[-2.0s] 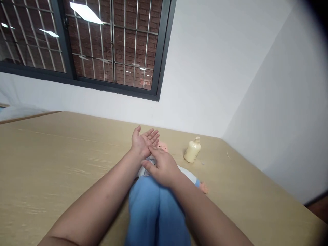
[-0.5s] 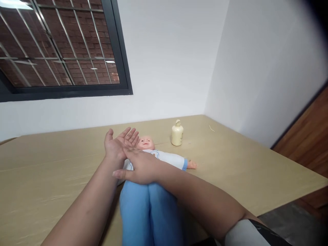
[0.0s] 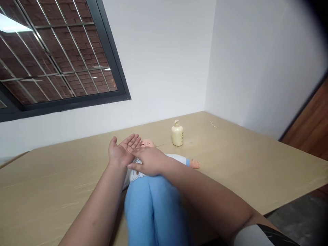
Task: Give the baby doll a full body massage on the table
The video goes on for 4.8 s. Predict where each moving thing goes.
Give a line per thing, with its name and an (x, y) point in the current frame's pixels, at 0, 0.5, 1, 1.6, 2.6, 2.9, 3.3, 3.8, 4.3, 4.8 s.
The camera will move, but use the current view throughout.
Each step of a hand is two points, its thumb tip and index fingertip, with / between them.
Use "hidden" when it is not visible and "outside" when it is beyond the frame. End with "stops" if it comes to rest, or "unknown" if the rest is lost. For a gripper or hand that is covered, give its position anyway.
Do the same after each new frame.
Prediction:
left hand: (115, 135)/(134, 133) (132, 150)/(137, 152) (140, 157)/(141, 154) (163, 190)/(166, 163) (136, 156)/(138, 167) (137, 157)/(139, 166) (133, 158)/(137, 160) (161, 181)/(161, 157) (140, 160)/(142, 157) (137, 159)/(140, 166)
right hand: (126, 166)/(130, 152) (140, 186)/(134, 187) (143, 185)/(135, 173) (157, 153)/(160, 160) (142, 205)/(133, 203) (142, 188)/(133, 182) (156, 154)/(156, 156) (157, 152)/(159, 156) (157, 152)/(159, 156) (140, 226)/(125, 206)

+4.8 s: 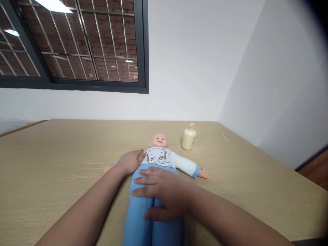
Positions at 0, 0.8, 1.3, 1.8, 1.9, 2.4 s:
left hand: (147, 152)/(147, 159) (154, 156)/(155, 150) (157, 157)/(160, 151) (148, 151)/(150, 151) (148, 151)/(149, 150) (145, 155)/(145, 151)
right hand: (147, 215)/(134, 192) (170, 149)/(171, 155) (169, 150)/(169, 153) (156, 178)/(149, 165) (149, 187)/(142, 167) (166, 153)/(167, 152)

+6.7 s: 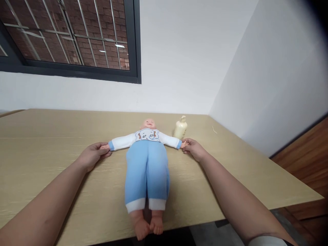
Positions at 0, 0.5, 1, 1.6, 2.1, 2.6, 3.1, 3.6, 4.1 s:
right hand: (182, 148)/(182, 143) (182, 143)/(182, 142) (182, 147)/(181, 143) (182, 142)/(183, 143) (181, 148)/(182, 143) (183, 143)/(182, 142) (182, 148)/(183, 144) (182, 142)/(182, 140) (183, 150)/(182, 146)

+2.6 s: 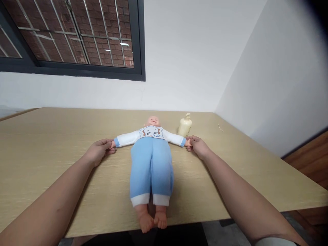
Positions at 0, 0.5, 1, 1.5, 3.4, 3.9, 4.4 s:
baby doll in white top and blue pants: (152, 152) (151, 152) (152, 152) (152, 153) (153, 162) stops
left hand: (116, 143)/(114, 144) (117, 144)/(115, 145) (116, 142)/(113, 147) (116, 150)/(114, 148) (146, 160)/(144, 137) (121, 140)/(119, 138) (135, 149)/(132, 134)
right hand: (187, 141)/(186, 140) (186, 146)/(187, 141) (186, 140)/(186, 138) (187, 148)/(186, 144) (159, 163)/(158, 142) (184, 135)/(181, 135) (175, 144)/(175, 134)

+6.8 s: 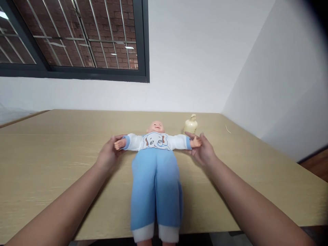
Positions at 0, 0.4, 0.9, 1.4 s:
right hand: (200, 132)/(185, 134) (198, 135)/(188, 142) (172, 159)/(168, 144) (178, 149)/(171, 143)

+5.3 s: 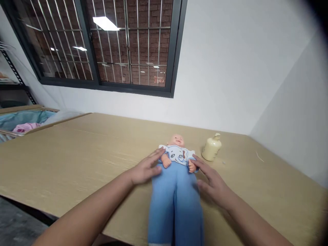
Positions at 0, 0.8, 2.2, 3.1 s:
baby doll in white top and blue pants: (176, 178) (176, 175) (183, 175) (182, 173)
left hand: (161, 168)/(165, 151) (136, 140)/(148, 145) (168, 193)/(176, 172) (168, 196)/(175, 170)
right hand: (196, 180)/(192, 160) (206, 159)/(205, 154) (213, 157)/(215, 158) (211, 157)/(213, 148)

